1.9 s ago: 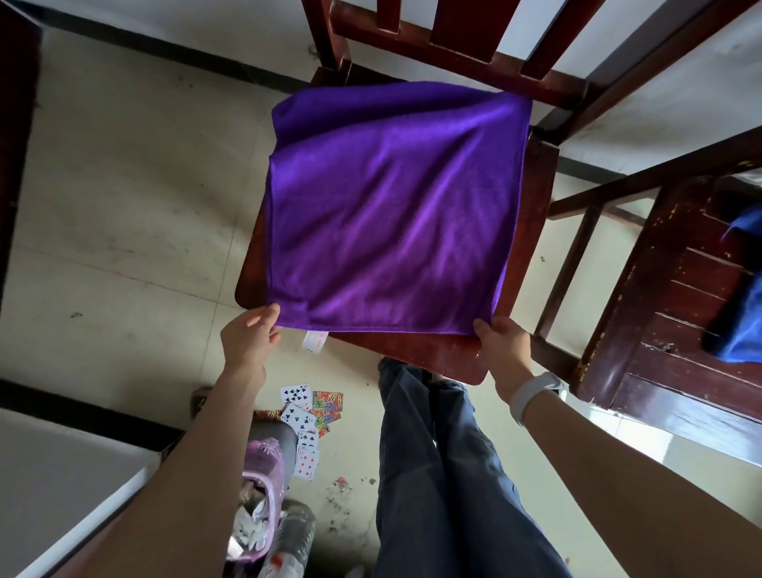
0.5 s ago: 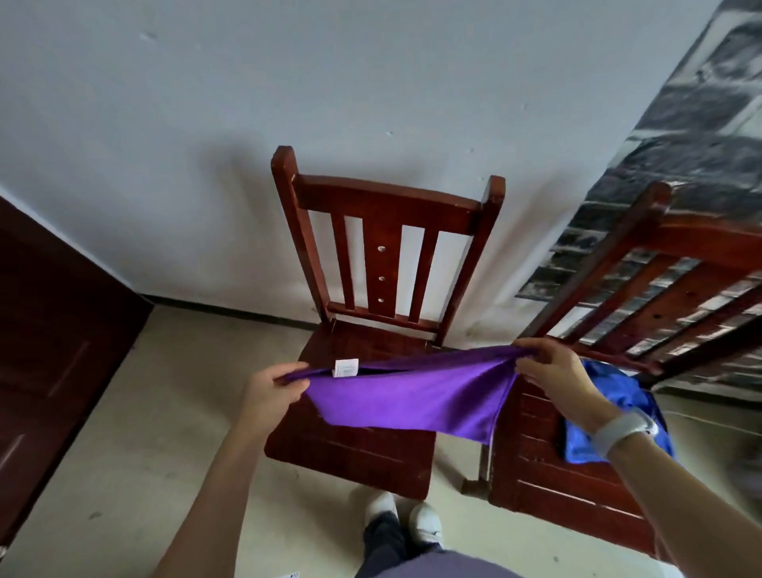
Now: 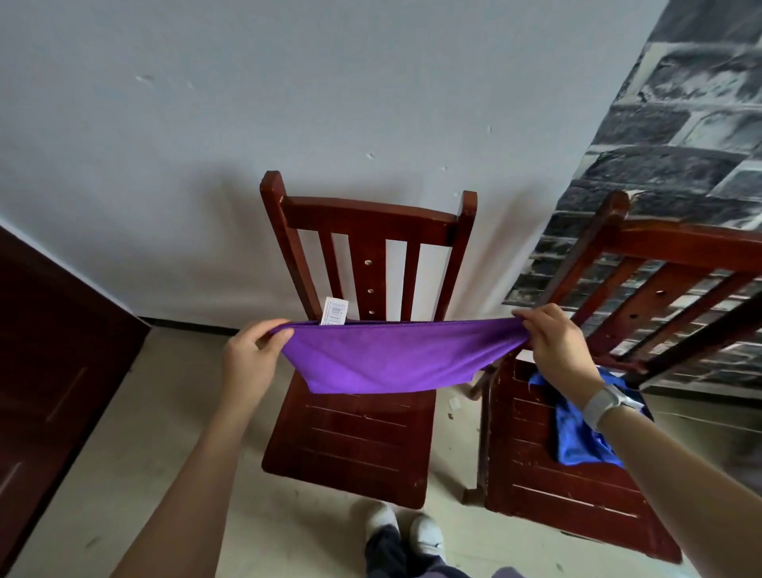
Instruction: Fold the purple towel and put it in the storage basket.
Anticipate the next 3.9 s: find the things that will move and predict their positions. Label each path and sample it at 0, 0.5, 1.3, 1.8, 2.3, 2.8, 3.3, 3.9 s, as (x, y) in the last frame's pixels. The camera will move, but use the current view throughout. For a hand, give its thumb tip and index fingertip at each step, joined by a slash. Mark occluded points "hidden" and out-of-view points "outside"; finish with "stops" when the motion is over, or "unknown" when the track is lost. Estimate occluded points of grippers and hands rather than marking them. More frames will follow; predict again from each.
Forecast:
purple towel: (399, 355) (398, 369) (367, 459) (357, 401) (359, 403) (365, 421) (365, 424) (367, 429)
left hand: (284, 331)/(285, 321) (282, 329)/(281, 319) (269, 408)/(270, 405) (289, 347)/(288, 343) (288, 383)/(289, 378) (288, 464)/(292, 456) (289, 461)/(291, 460) (289, 480)/(293, 472)
right hand: (532, 321)/(517, 310) (543, 320)/(527, 314) (459, 386)/(453, 385) (428, 337)/(425, 334) (433, 371)/(432, 368) (441, 457)/(439, 448) (439, 454)/(443, 459) (453, 469)/(445, 464)

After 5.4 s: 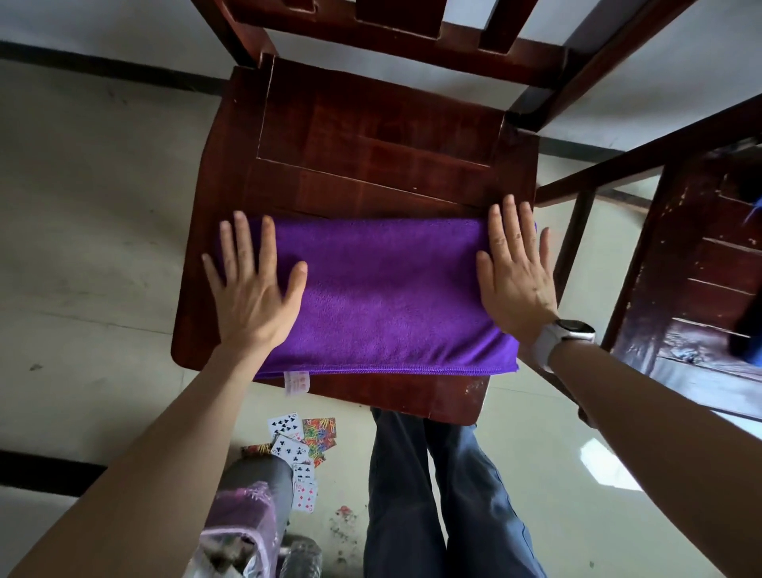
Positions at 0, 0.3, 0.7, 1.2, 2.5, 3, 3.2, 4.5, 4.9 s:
purple towel: (387, 296) (377, 296) (376, 294) (304, 303) (290, 297) (293, 298) (298, 297) (364, 335) outside
left hand: (303, 265)/(265, 218) (360, 306)/(345, 258) (380, 322)/(372, 281) (263, 328)/(295, 319) (274, 321)/(250, 286) (277, 324)/(251, 285) (273, 323)/(250, 282) (299, 290)/(303, 276) outside
right hand: (481, 250)/(497, 204) (515, 277)/(506, 273) (507, 284)/(508, 287) (324, 262)/(313, 249) (302, 294)/(288, 251) (316, 330)/(300, 281) (330, 349)/(320, 305) (425, 337)/(444, 302) outside

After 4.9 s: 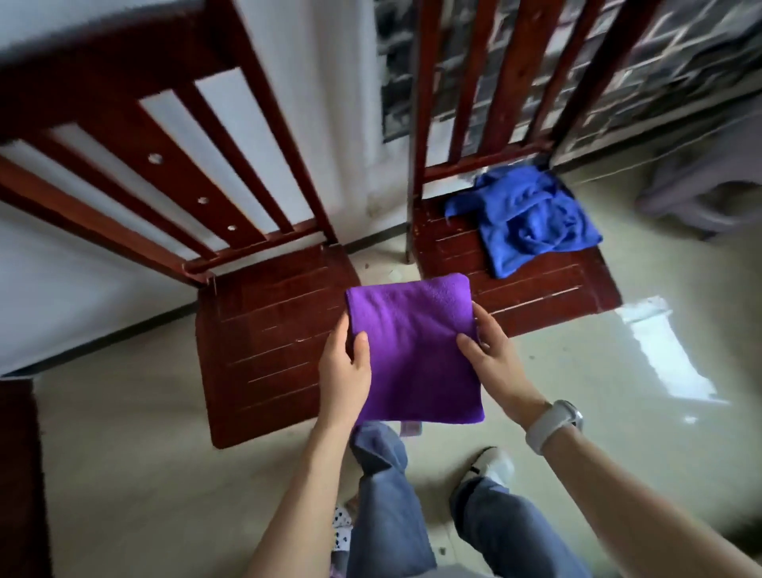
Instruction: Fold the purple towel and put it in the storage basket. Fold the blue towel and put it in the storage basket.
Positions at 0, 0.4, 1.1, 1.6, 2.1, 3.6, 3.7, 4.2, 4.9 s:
purple towel: (414, 350) outside outside outside outside outside outside hidden hidden
left hand: (360, 332)/(348, 309) outside outside outside outside outside outside outside outside
right hand: (456, 336)/(462, 300) outside outside outside outside outside outside outside outside

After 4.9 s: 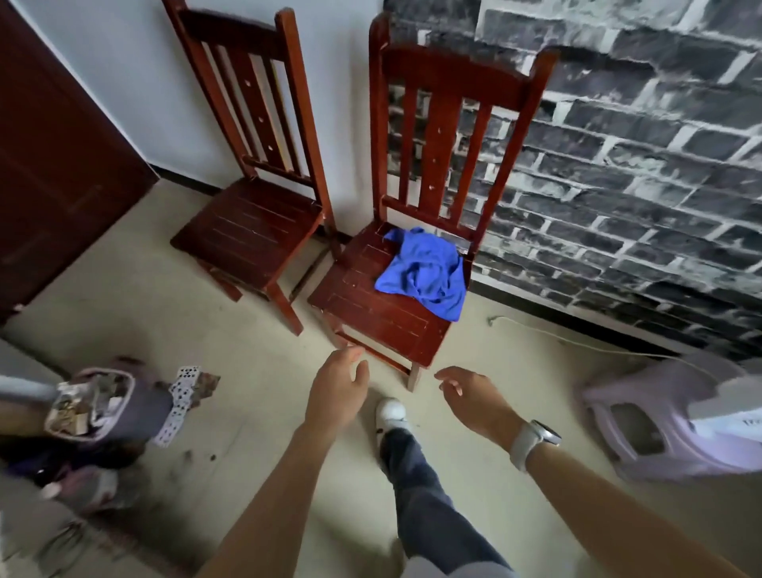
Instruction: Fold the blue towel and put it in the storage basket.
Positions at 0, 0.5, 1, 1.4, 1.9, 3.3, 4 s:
blue towel: (425, 273) (425, 273) (426, 277) (406, 248) (437, 162) (418, 125) (410, 126)
left hand: (361, 361)/(361, 346) (355, 243)/(358, 240) (367, 260)/(370, 258) (386, 230)/(392, 212) (455, 69)/(449, 71) (444, 28)/(447, 36) (368, 4)/(368, 6)
right hand: (447, 382)/(431, 378) (426, 272)/(431, 268) (419, 278)/(424, 274) (415, 238)/(415, 233) (476, 115)/(486, 102) (464, 41)/(459, 40) (541, 80)/(532, 93)

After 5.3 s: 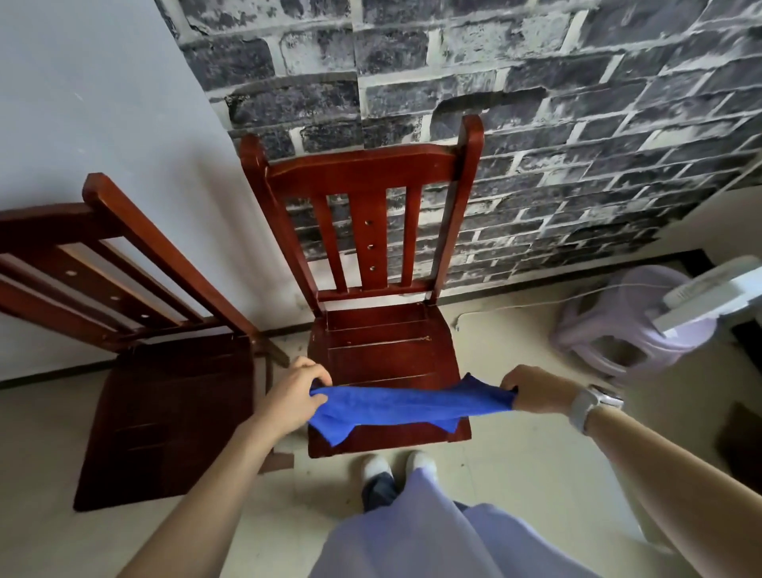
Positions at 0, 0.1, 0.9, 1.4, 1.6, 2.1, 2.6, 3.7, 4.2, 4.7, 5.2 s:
blue towel: (405, 405) (404, 404) (401, 406) (381, 364) (382, 362) (385, 364) (385, 353) (387, 361) (388, 353) (390, 343) (385, 297)
left hand: (323, 394)/(330, 386) (318, 385)/(322, 383) (315, 391)/(304, 405) (312, 315)/(307, 307) (322, 361)/(316, 356) (309, 414)/(309, 423) (312, 347)/(317, 347) (335, 419)/(334, 423) (316, 398)/(317, 403) (294, 333)/(297, 330) (281, 286)/(285, 279)
right hand: (516, 399)/(512, 399) (507, 383)/(499, 384) (492, 387)/(504, 395) (458, 307)/(454, 295) (444, 351)/(442, 346) (439, 436)/(447, 441) (455, 344)/(451, 345) (445, 411)/(445, 419) (469, 386)/(471, 404) (500, 325)/(499, 317) (512, 261)/(506, 254)

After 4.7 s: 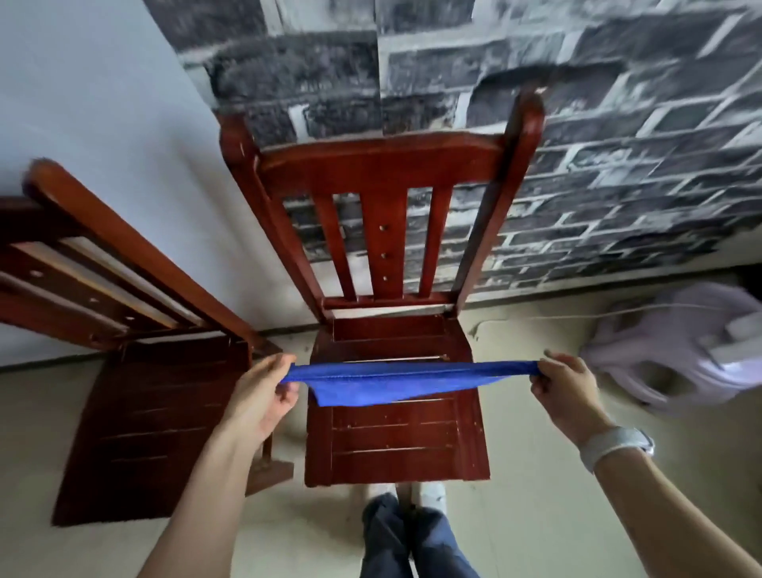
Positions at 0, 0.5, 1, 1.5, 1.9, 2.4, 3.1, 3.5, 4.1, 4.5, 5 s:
blue towel: (402, 380) (399, 334) (404, 344) (404, 395) (404, 390) (407, 450) (391, 379) (391, 392) (396, 407) stops
left hand: (287, 360)/(291, 358) (266, 315)/(272, 305) (254, 330)/(261, 312) (261, 358)/(263, 355) (262, 380)/(258, 379) (256, 418)/(261, 415) (308, 325)/(305, 324) (309, 364)/(309, 361) (318, 448)/(317, 450) (318, 460)/(320, 452) (332, 400)/(330, 399)
right hand: (540, 365)/(541, 357) (572, 298)/(563, 287) (593, 296)/(573, 290) (578, 336)/(572, 330) (610, 376)/(596, 367) (566, 413)/(553, 410) (477, 320)/(480, 323) (473, 353)/(480, 356) (484, 440)/(484, 436) (485, 457)/(480, 448) (459, 446)/(454, 436)

